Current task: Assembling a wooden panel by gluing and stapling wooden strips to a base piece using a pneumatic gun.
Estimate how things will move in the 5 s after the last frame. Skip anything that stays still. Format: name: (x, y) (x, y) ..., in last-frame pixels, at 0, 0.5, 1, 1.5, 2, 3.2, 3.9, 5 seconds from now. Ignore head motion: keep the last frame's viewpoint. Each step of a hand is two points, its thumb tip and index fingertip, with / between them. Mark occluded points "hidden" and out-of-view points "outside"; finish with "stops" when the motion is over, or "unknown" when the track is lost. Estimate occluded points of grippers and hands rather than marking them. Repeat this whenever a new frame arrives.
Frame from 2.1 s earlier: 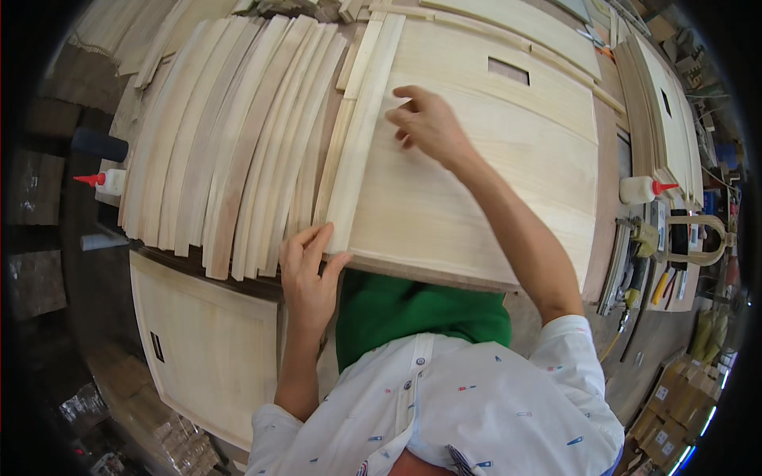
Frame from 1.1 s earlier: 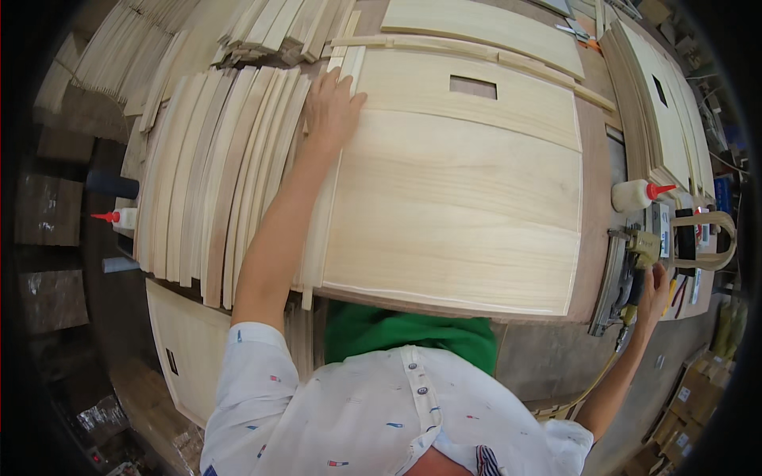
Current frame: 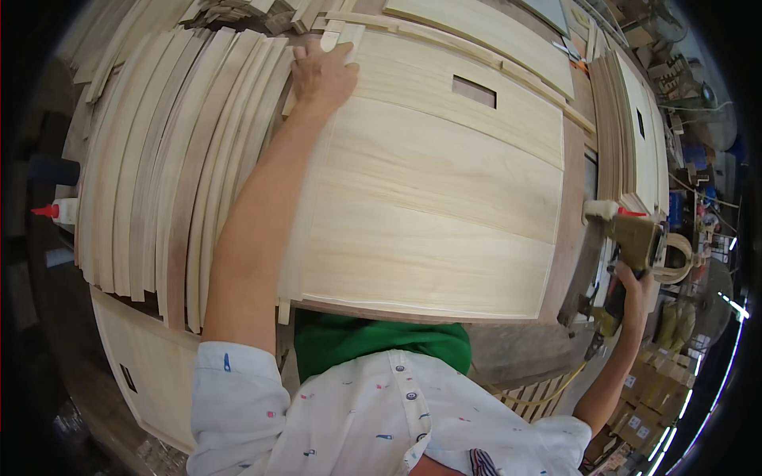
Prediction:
olive pneumatic staple gun: (621, 259) (421, 27) (402, 36) (458, 77) (413, 381) (429, 381) (404, 394) (449, 374)
left hand: (352, 66)/(348, 46) (356, 72)/(349, 53) (352, 74)/(341, 55) (353, 75)/(341, 55) (336, 175)/(325, 140) (333, 163)/(329, 155) (343, 161)/(338, 157) (304, 278)/(317, 259)
right hand: (620, 262)/(620, 261) (420, 15)/(429, 18) (393, 14)/(401, 21) (441, 41)/(443, 47) (499, 313)/(508, 300) (493, 310)/(502, 299) (489, 314)/(495, 305) (475, 328)/(481, 307)

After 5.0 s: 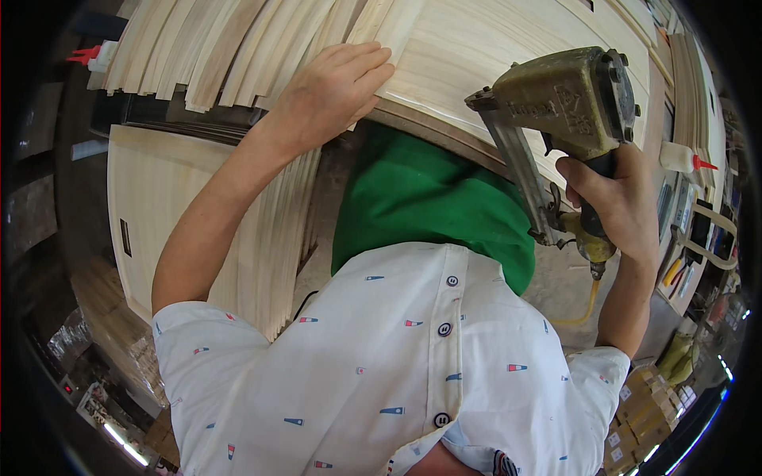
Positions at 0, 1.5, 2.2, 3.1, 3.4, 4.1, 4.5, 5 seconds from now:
olive pneumatic staple gun: (566, 140) (579, 147) (578, 147) (579, 145) (574, 145) (578, 145) (577, 144) (569, 138)
left hand: (368, 94)/(391, 66) outside outside outside (429, 8)/(430, 3) outside (429, 8)/(425, 3) (375, 97)/(398, 70)
right hand: (565, 166)/(568, 152) (577, 172)/(581, 162) (576, 173)/(579, 167) (578, 172)/(579, 166) (573, 173)/(576, 164) (575, 171)/(581, 160) (574, 171)/(576, 169) (567, 172)/(571, 161)

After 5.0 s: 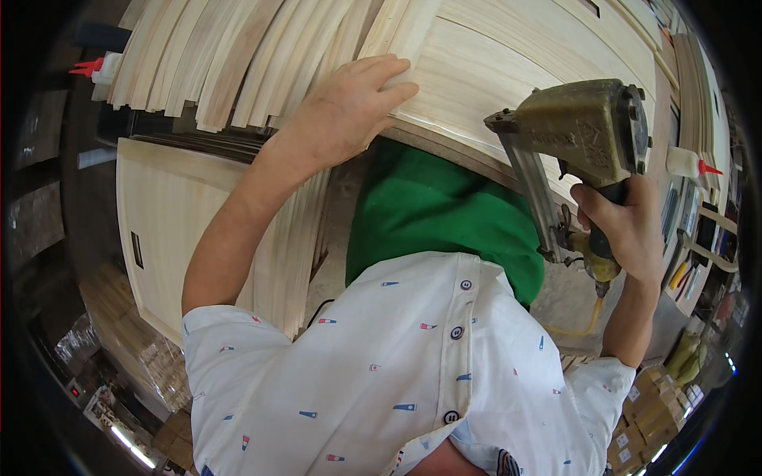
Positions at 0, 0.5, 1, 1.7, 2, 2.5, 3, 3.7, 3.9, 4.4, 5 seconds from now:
olive pneumatic staple gun: (580, 157) (578, 157) (578, 155) (556, 136) (541, 121) (526, 103) (666, 145) (635, 6) outside outside outside
left hand: (388, 115)/(411, 87) (384, 108)/(410, 88) (383, 107)/(410, 89) (459, 47)/(470, 7) (462, 44)/outside (448, 35)/outside outside outside outside outside outside
right hand: (578, 192)/(581, 179) (573, 196)/(578, 173) (575, 192)/(577, 171) (560, 172)/(566, 154) (547, 163)/(551, 142) (544, 146)/(550, 118) (667, 166)/(667, 159) outside/(637, 10) unknown

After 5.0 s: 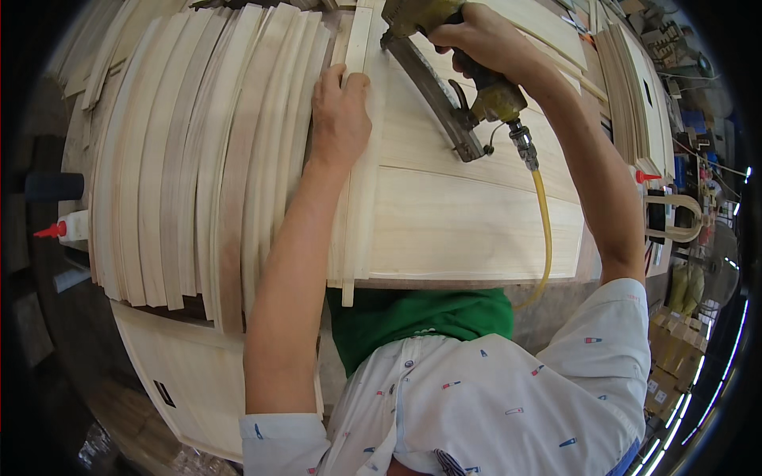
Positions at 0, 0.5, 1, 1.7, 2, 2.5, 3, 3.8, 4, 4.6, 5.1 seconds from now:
olive pneumatic staple gun: (446, 57) (452, 96) (445, 120) (446, 176) (436, 216) (593, 241) (606, 251) (589, 241) stops
pale wooden strip: hidden hidden hidden hidden hidden hidden hidden (203, 154) (202, 148) (488, 125) (491, 49)
left hand: (361, 91)/(365, 80) (362, 89)/(360, 70) (358, 84)/(356, 66) (377, 92)/(357, 62) (375, 87)/(354, 63) (360, 83)/(345, 64) (279, 133)/(280, 112) (228, 177)/(208, 158) (232, 177)/(212, 157) (454, 138)/(487, 124) (475, 47)/(485, 39)
right hand: (440, 34)/(446, 41) (445, 84)/(454, 86) (444, 119)/(456, 120) (448, 213)/(454, 193) (446, 259)/(447, 226) (598, 253)/(599, 249) (615, 254)/(611, 255) (599, 239)/(593, 241) (598, 240)/(592, 240) (600, 152)/(587, 141) (579, 93)/(575, 91)

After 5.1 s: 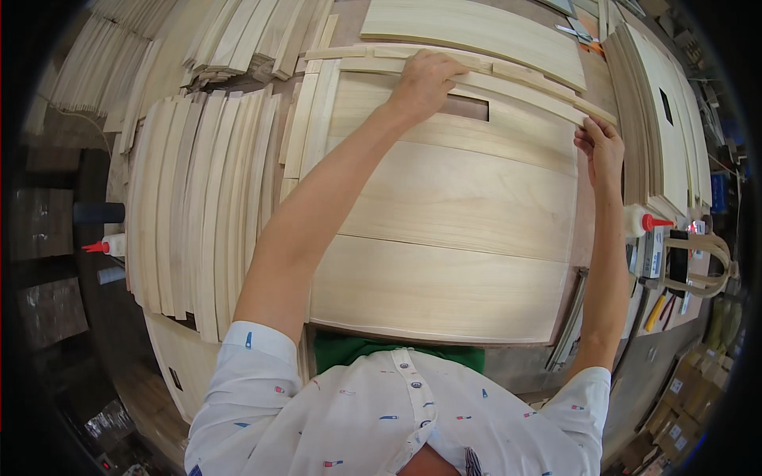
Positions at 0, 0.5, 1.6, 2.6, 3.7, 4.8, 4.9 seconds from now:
olive pneumatic staple gun: (577, 307) (577, 307) (577, 307) (606, 130) (595, 117) (387, 44) (387, 45)
pale wooden strip: (476, 81) (475, 76) (462, 74) (459, 75) (448, 72) stops
left hand: (454, 82)/(464, 70) (453, 78)/(462, 66) (539, 98)/(540, 93) (538, 100)/(541, 74) (368, 116)/(344, 83) (383, 105)/(363, 76) (383, 105)/(362, 74)
right hand: (588, 119)/(585, 116) (582, 107)/(578, 106) (633, 277)/(638, 269) (606, 125)/(608, 134) (597, 112)/(601, 122) (371, 41)/(384, 43) (371, 42)/(385, 44)

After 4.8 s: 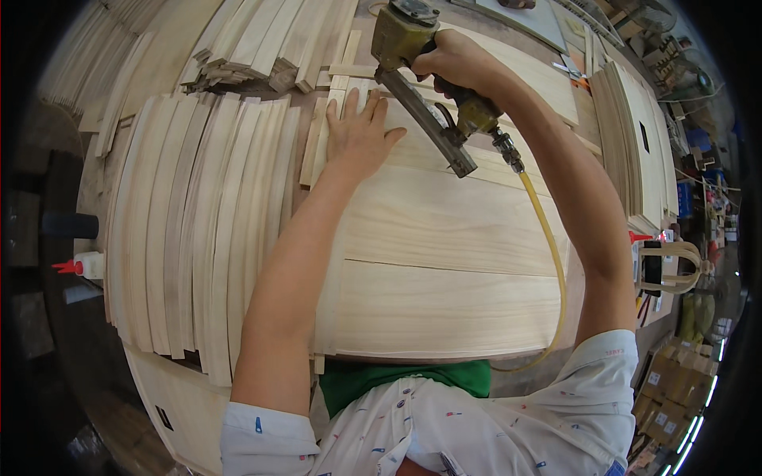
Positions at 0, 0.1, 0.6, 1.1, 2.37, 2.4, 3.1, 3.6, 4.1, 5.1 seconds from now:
olive pneumatic staple gun: (423, 71) (421, 72) (480, 88) (559, 127) (601, 289) (600, 289) (602, 297) (609, 258) (608, 252) (614, 245)
pale wooden strip with split end: hidden hidden hidden hidden (198, 230) (197, 230) (315, 146) (578, 317) (572, 382) (583, 383)
left hand: (401, 130)/(380, 98) (401, 130)/(381, 96) (397, 131)/(379, 99) (394, 128)/(379, 96) (221, 244)/(204, 228) (222, 249)/(207, 234) (285, 280)/(280, 252) (536, 380)/(536, 356) (593, 413)/(599, 397) (421, 301)/(425, 280)
right hand: (415, 67)/(422, 70) (413, 67)/(422, 70) (478, 87)/(482, 89) (559, 128)/(562, 134) (607, 292)/(608, 295) (607, 292)/(608, 295) (605, 306)/(604, 292) (596, 295)/(595, 286) (592, 295)/(588, 289) (594, 287)/(593, 278)

